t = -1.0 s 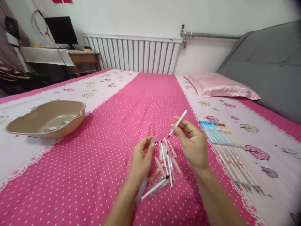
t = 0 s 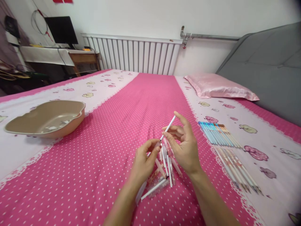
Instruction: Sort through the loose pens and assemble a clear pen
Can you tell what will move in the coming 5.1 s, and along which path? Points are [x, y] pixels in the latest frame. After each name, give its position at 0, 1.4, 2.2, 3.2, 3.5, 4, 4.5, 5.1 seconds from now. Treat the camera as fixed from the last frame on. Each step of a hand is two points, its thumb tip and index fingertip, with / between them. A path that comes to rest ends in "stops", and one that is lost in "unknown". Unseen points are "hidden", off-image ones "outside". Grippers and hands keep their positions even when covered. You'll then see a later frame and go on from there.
clear pen tip section: [158, 145] [131, 139] [136, 137] [138, 137] stops
white pen refill: [168, 128] [129, 129] [136, 130] [139, 131] stops
pile of loose pen parts: [163, 166] [163, 160] [165, 161] stops
left hand: [161, 147]/[163, 142] [134, 134]/[133, 131] [139, 136]/[139, 133] [142, 137]/[141, 134] stops
right hand: [168, 133]/[175, 113] [145, 178]/[141, 183] [171, 148]/[169, 142] [171, 152]/[171, 146] [173, 148]/[173, 142] [165, 151]/[164, 145] [165, 153]/[167, 148] [170, 147]/[172, 147]

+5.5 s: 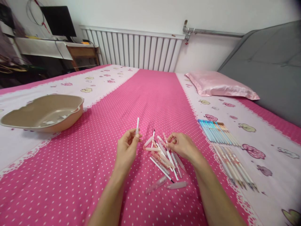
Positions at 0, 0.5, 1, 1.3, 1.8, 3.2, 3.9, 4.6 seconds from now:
clear pen tip section: [137, 134] [137, 133] [137, 133] [138, 134] [139, 134] [151, 140] stops
white pen refill: [138, 127] [138, 127] [137, 127] [138, 127] [140, 128] [158, 133] stops
clear pen barrel: hidden hidden hidden hidden hidden [178, 121] [170, 125] [168, 126]
pile of loose pen parts: [164, 158] [164, 158] [164, 156] [164, 156] [161, 151] [167, 156] stops
left hand: [141, 134]/[140, 131] [141, 134]/[141, 132] [141, 134]/[141, 131] [141, 135]/[141, 131] [143, 135]/[143, 133] [152, 142]/[156, 138] stops
right hand: [169, 144]/[169, 143] [162, 158]/[164, 156] [165, 148]/[165, 148] [163, 158]/[161, 155] [161, 157]/[153, 154] [168, 124]/[164, 124] [161, 130]/[156, 128] [159, 132]/[155, 130]

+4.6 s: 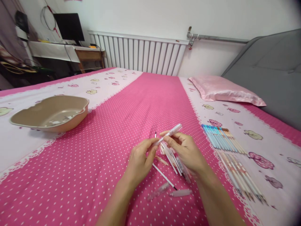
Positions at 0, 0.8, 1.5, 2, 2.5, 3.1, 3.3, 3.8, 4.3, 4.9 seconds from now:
clear pen tip section: [157, 144] [160, 149] [162, 151] [159, 148] [161, 149] [161, 149] [160, 147] [161, 148] stops
clear pen barrel: [173, 131] [174, 134] [171, 134] [168, 131] [169, 132] [169, 133] [167, 132] [163, 135] [164, 134] [165, 133]
left hand: [157, 147]/[161, 140] [161, 151]/[169, 147] [166, 154]/[166, 154] [162, 150]/[167, 147] [165, 153]/[168, 148] [163, 150]/[168, 149] [162, 149]/[168, 147] [165, 155]/[166, 152] [166, 153]/[168, 152] [165, 152]/[171, 150]
right hand: [164, 136]/[159, 134] [167, 140]/[161, 136] [162, 142]/[167, 144] [166, 139]/[163, 126] [161, 142]/[161, 132] [161, 143]/[162, 128] [164, 140]/[161, 125] [157, 147]/[158, 133] [161, 145]/[157, 130] [161, 145]/[156, 129]

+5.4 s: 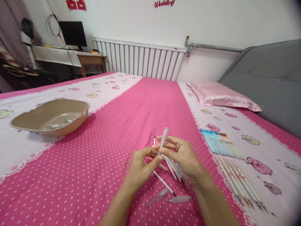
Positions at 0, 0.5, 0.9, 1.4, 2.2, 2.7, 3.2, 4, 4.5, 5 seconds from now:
clear pen tip section: [159, 153] [159, 153] [158, 151] [151, 149] [155, 148] [168, 140] hidden hidden hidden hidden
clear pen barrel: [164, 137] [163, 138] [162, 136] [139, 132] [144, 130] [158, 118] hidden hidden hidden hidden
left hand: [163, 156]/[163, 159] [162, 154]/[163, 158] [163, 152]/[163, 152] [150, 143]/[152, 140] [150, 143]/[152, 139] [145, 137]/[140, 132] [134, 166]/[127, 154] [124, 196]/[117, 176] [125, 197]/[118, 178] [124, 201]/[119, 182]
right hand: [159, 150]/[156, 136] [158, 150]/[155, 140] [156, 148]/[155, 140] [152, 154]/[153, 147] [153, 149]/[152, 149] [167, 139]/[163, 135] [276, 196]/[261, 187] [275, 197]/[263, 186] [275, 201]/[267, 189] [277, 204]/[271, 193]

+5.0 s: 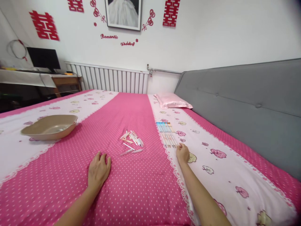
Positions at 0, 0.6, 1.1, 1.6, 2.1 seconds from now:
left hand: [109, 157]/[106, 154] [106, 162]/[105, 158] [109, 177]/[104, 166] [108, 183]/[103, 170] [108, 183]/[103, 170]
right hand: [179, 146]/[180, 144] [179, 160]/[187, 157] [179, 176]/[188, 169] [177, 177]/[186, 170] unknown

